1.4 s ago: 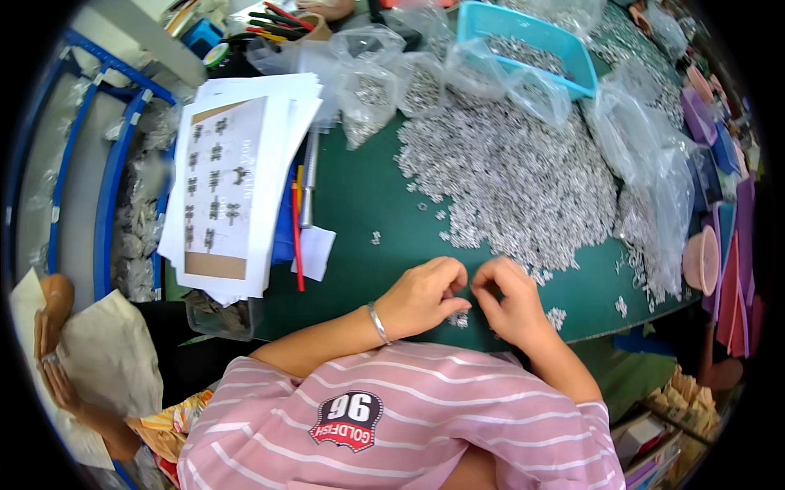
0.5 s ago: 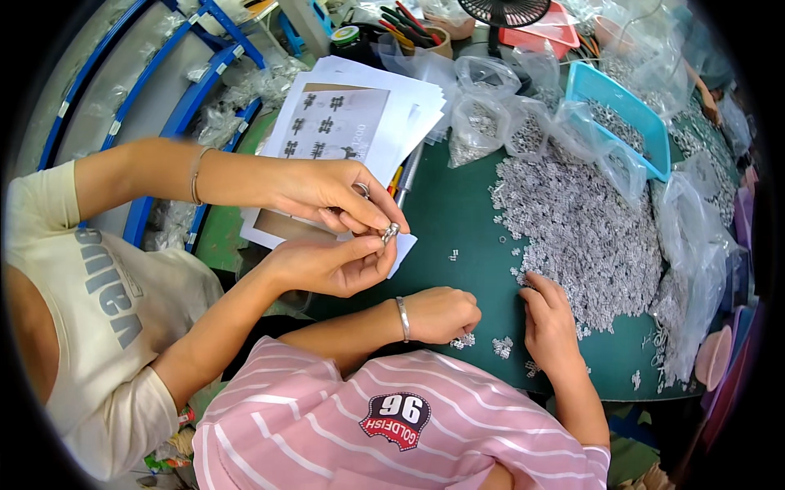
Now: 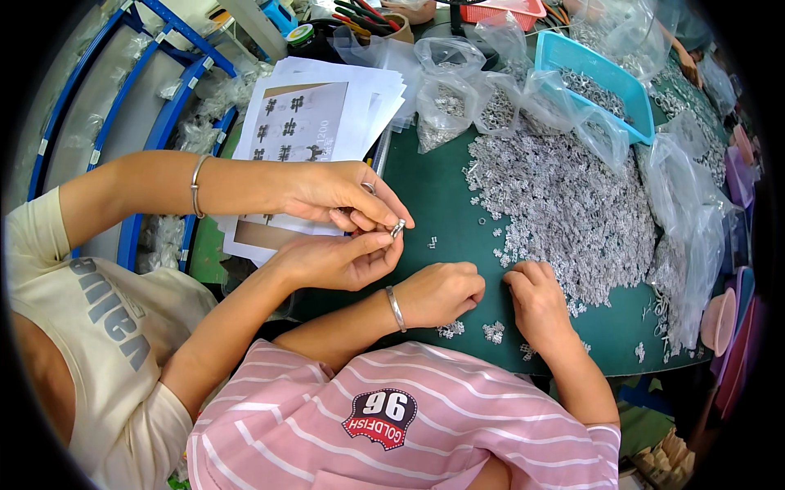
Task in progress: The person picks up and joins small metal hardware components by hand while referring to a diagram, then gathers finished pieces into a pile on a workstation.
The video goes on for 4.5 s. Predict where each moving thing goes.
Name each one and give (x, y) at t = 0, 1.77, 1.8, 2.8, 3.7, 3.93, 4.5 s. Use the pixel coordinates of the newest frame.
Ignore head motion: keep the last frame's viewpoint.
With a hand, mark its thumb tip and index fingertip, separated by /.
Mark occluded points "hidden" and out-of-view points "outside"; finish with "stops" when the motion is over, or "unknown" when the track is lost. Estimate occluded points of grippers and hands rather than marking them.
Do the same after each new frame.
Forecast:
silver ornate ring: (397, 228) (471, 263) (471, 271) (482, 283) (488, 287) (488, 289) (494, 296)
left hand: (470, 303)/(471, 298) (462, 269)/(469, 240) (464, 271)/(470, 241) (475, 284)/(486, 277) (487, 302)/(492, 267) (483, 301)/(487, 285) (486, 304)/(492, 288)
right hand: (518, 290)/(510, 275) (484, 265)/(483, 248) (485, 273)/(484, 255) (487, 300)/(499, 293) (491, 302)/(496, 289) (493, 302)/(497, 292) (496, 313)/(512, 288)

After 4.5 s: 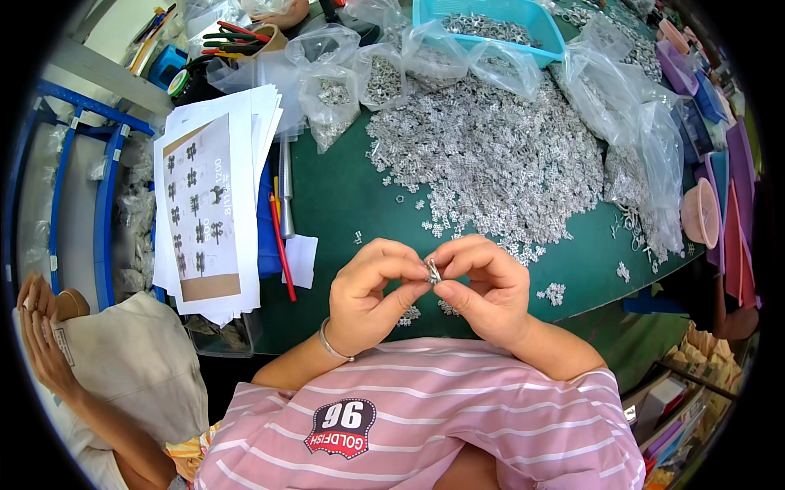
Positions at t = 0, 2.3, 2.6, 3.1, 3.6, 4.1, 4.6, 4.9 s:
red grease pencil: (282, 249) (282, 249) (282, 249) (282, 249) (316, 254) (390, 227) (464, 313) (469, 313)
silver ornate ring: (433, 272) (431, 274) (424, 308) (399, 299) (391, 315) (350, 275) (372, 281) (379, 288)
left hand: (424, 285)/(421, 268) (430, 293)/(423, 265) (422, 320)/(409, 299) (403, 313)/(389, 296) (397, 327)/(378, 304) (367, 291)/(336, 259) (383, 296)/(366, 267) (393, 303)/(376, 272)
right hand: (434, 293)/(440, 262) (643, 485)/outside (365, 230)/(348, 221) (318, 252)/(307, 253) (323, 253)/(312, 254) (358, 239)/(357, 228) (405, 293)/(414, 287) (399, 294)/(409, 291)

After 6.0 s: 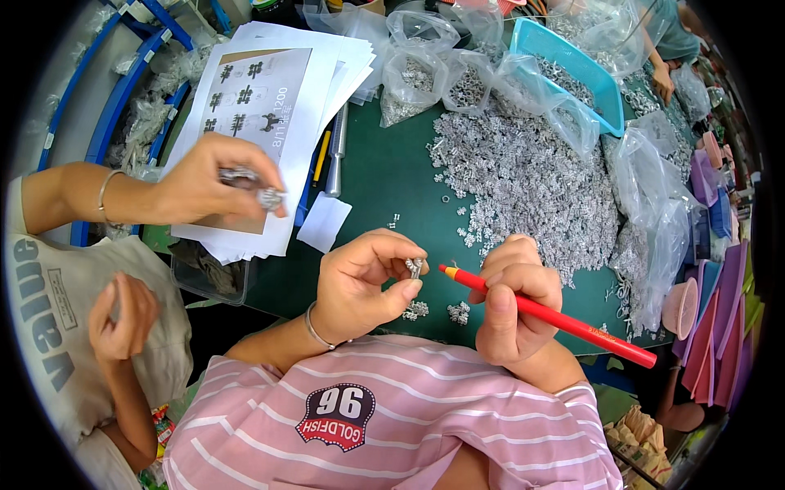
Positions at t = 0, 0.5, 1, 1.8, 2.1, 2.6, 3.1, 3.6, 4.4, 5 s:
red grease pencil: (547, 315) (535, 317) (628, 326) (359, 228) (315, 211) (440, 252) (452, 278) (527, 309) (523, 322) (522, 326)
silver ornate ring: (413, 267) (417, 272) (423, 269) hidden hidden (382, 253) (393, 262) (396, 264) stops
silver ornate ring: hidden (328, 195) (328, 195) (328, 195) (284, 197) (391, 235) (406, 260) (409, 263) (412, 266) (402, 245)
left hand: (415, 288)/(421, 253) (420, 292)/(423, 256) (424, 292)/(425, 249) (402, 264)/(393, 228) (381, 256)/(377, 219) (374, 259)/(387, 224) (407, 282)/(410, 248) (414, 285)/(419, 250) (414, 281)/(421, 256) (379, 238)/(418, 247)
right hand: (477, 288)/(488, 285) (453, 285)/(465, 285) (631, 352)/(616, 297) (331, 228)/(335, 204) (305, 216)/(303, 201) (395, 250)/(415, 239) (416, 272)/(432, 260) (472, 285)/(470, 270) (461, 289)/(468, 283) (460, 293)/(465, 284)

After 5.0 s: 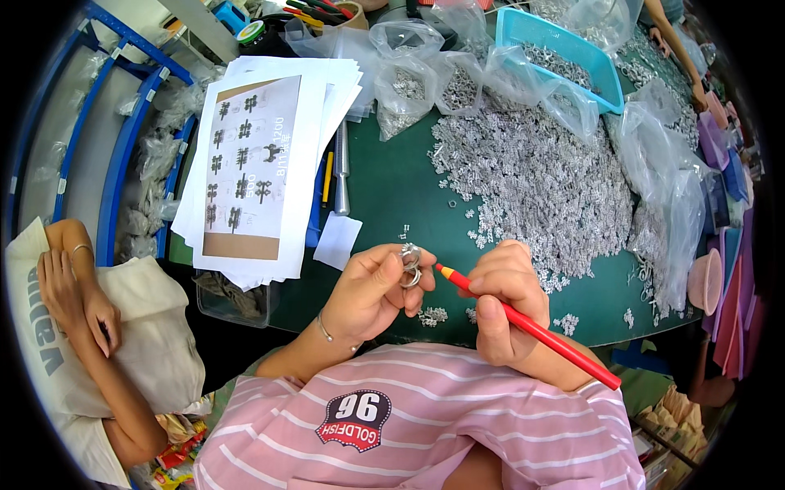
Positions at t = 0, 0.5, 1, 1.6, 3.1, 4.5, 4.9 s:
red grease pencil: (529, 326) (522, 327) (483, 307) (477, 305) (543, 326) (528, 340) (541, 335)
silver ornate ring: (410, 256) (420, 262) (423, 263) (419, 261) (421, 269) (428, 276) (427, 273)
left hand: (385, 252)/(426, 256) (417, 280)/(427, 251) (418, 278)/(432, 257) (398, 262)/(429, 257) (419, 284)/(431, 260) (432, 296)/(434, 262) (424, 291)/(434, 262)
right hand: (467, 298)/(470, 289) (462, 305)/(466, 284) (443, 284)/(448, 267) (438, 282)/(448, 264) (484, 300)/(487, 290) (459, 304)/(467, 297) (476, 302)/(484, 292)

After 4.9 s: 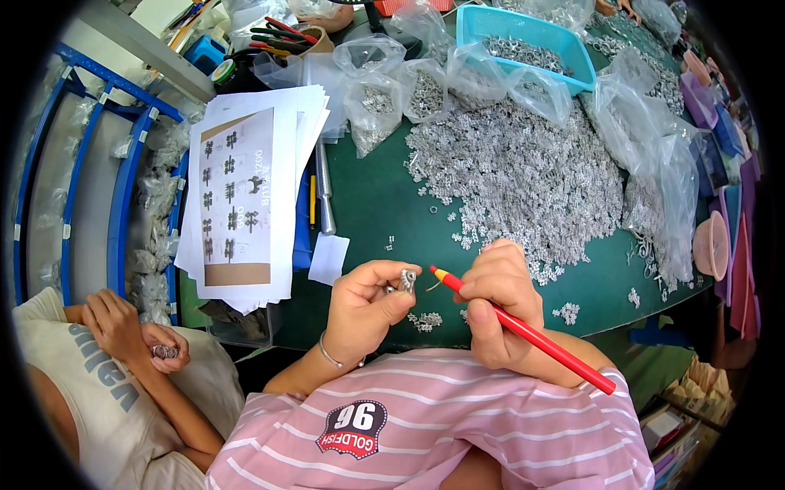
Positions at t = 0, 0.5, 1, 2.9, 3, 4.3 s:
red grease pencil: (524, 330) (514, 328) (508, 327) (348, 233) (343, 231) (319, 232)
silver ornate ring: (391, 289) (381, 276) (375, 265) (184, 351) (184, 351) hidden
silver ornate ring: (408, 281) (386, 255) (394, 260) (203, 335) (203, 335) hidden
left hand: (408, 298)/(416, 268) (369, 253)/(404, 244) (365, 259)/(395, 221) (227, 294)/(231, 261) (229, 295)/(234, 268) outside
right hand: (453, 303)/(459, 292) (454, 309)/(456, 292) (451, 309)/(452, 289) (363, 212)/(355, 195) (357, 215)/(348, 197) (540, 281)/(539, 273)

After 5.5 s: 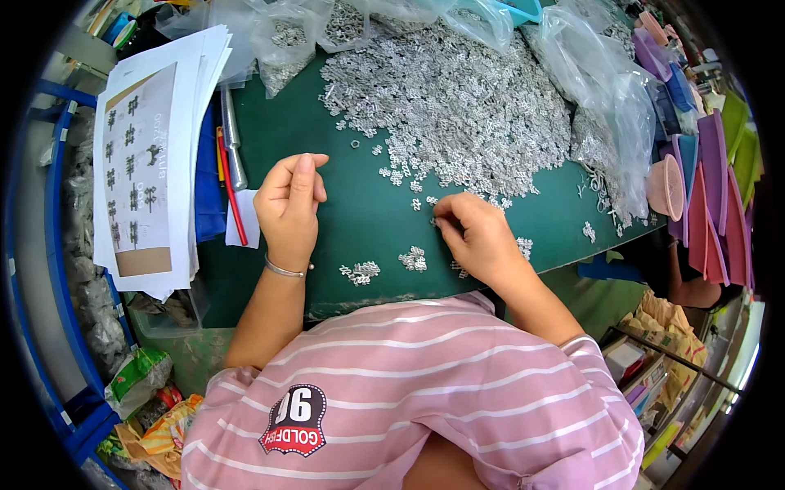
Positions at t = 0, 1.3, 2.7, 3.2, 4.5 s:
small silver metal component: (434, 220) (413, 219) (431, 228) (430, 240) hidden
left hand: (304, 157)/(324, 158) (306, 160)/(323, 160) (403, 227)/(405, 221) (419, 237)/(423, 233) (395, 222)/(399, 213)
right hand: (445, 217)/(442, 209) (424, 219)/(421, 212) (436, 225)/(443, 220) (435, 248)/(440, 236) (526, 209)/(530, 204)

